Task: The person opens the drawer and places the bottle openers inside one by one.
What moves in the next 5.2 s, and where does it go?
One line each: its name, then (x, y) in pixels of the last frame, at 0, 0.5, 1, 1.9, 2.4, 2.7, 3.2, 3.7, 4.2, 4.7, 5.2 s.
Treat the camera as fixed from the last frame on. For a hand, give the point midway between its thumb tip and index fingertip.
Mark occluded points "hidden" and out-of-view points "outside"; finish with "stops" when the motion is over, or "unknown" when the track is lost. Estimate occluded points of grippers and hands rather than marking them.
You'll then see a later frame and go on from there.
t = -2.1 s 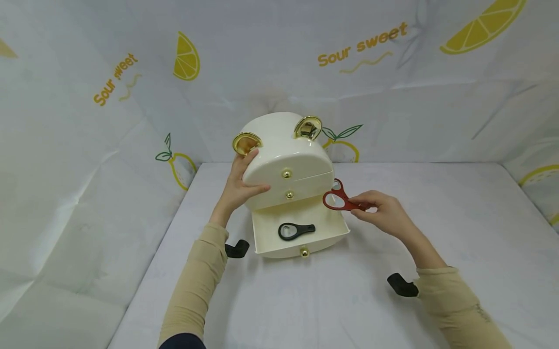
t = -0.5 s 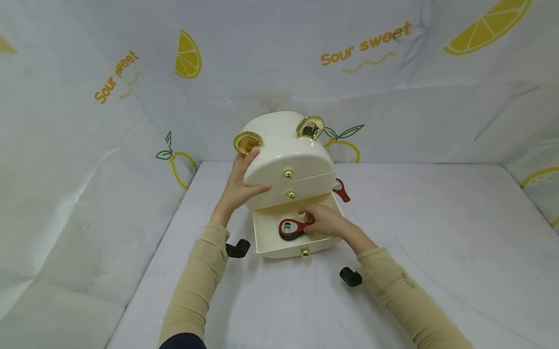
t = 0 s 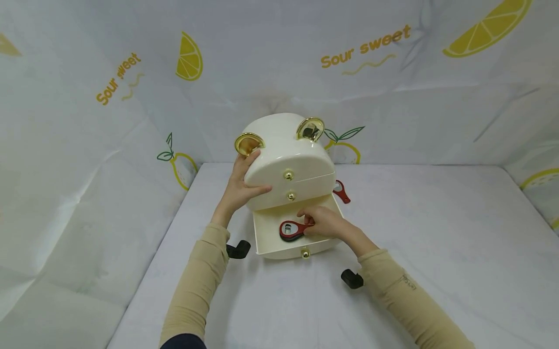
red bottle opener: (341, 192) (341, 192) (341, 192) (341, 190) (342, 192) (347, 189) (354, 179) (357, 171) (336, 180) (299, 209) (290, 227)
right hand: (308, 226) (311, 220) (339, 192) (351, 192) (354, 196) (359, 194) (368, 185) (371, 180) (355, 190) (319, 214) (310, 228)

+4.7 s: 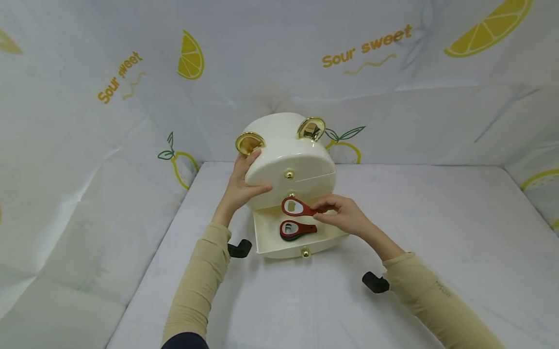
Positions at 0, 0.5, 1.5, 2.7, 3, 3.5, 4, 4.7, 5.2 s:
red bottle opener: (300, 208) (291, 226) (292, 228) (294, 223) (294, 223) (294, 223) (294, 223) hidden hidden
cream drawer with gold knob: (301, 232) (301, 232) (301, 232) (302, 231) (302, 231) (297, 217) (295, 214) (291, 209) (289, 208)
right hand: (319, 213) (311, 227) (309, 225) (314, 258) (313, 257) (305, 236) (303, 229) (298, 216) (297, 212)

